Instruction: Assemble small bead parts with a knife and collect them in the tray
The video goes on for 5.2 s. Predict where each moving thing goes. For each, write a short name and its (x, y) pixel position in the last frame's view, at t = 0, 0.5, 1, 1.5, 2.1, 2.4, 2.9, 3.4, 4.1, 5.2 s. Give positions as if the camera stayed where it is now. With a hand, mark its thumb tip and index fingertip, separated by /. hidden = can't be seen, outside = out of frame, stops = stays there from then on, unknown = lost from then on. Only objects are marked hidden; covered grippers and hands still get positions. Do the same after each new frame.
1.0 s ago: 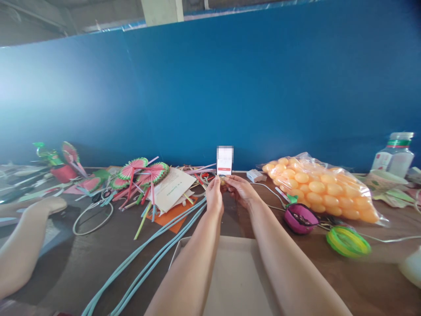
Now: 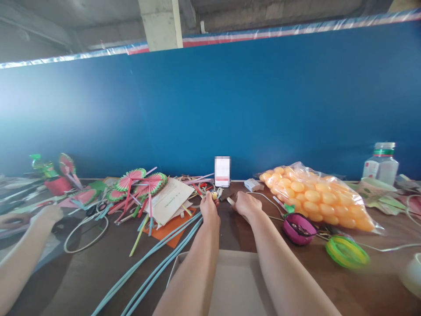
wooden-handled hammer: (233, 203) (230, 193) (250, 203) (250, 201) (251, 203) (251, 203) (252, 203) (252, 204) (253, 203) (253, 200)
right hand: (231, 207)/(236, 201) (233, 196)/(232, 192) (228, 194)/(224, 190) (228, 190)/(225, 185) (229, 190)/(226, 186) (229, 190)/(226, 187) (228, 191)/(225, 188) (228, 192)/(225, 189) (230, 190)/(226, 186) (230, 189)/(227, 184)

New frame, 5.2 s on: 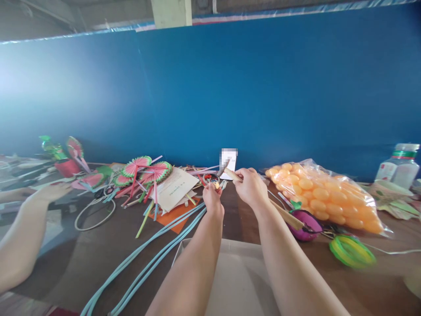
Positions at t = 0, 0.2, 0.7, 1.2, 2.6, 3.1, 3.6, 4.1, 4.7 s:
wooden-handled hammer: (259, 194) (259, 196) (258, 212) hidden hidden hidden hidden hidden hidden
small yellowish bead piece: (216, 186) (216, 186) (215, 187) (225, 185) stops
left hand: (210, 183)/(212, 183) (211, 183)/(212, 184) (209, 184)/(211, 185) (222, 181)/(224, 181) (221, 179)/(227, 182) (224, 180)/(229, 183) stops
right hand: (236, 181)/(233, 176) (235, 183)/(231, 180) (235, 200)/(237, 199) (228, 181)/(225, 181) (226, 183)/(224, 183) stops

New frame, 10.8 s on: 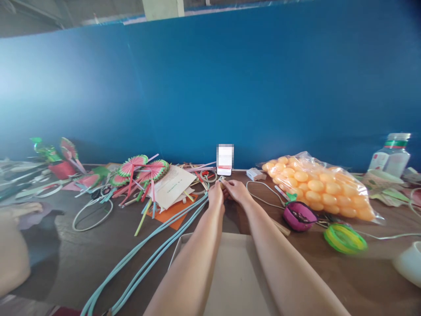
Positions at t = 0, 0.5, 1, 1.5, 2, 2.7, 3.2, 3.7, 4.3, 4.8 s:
right hand: (220, 180)/(221, 186) (220, 180)/(221, 187) (221, 180)/(221, 185) (221, 180)/(221, 186) (222, 179)/(222, 185) (223, 177)/(222, 184) (242, 162)/(241, 166) (287, 195)/(290, 197) (304, 217)/(301, 218) (303, 216)/(303, 218)

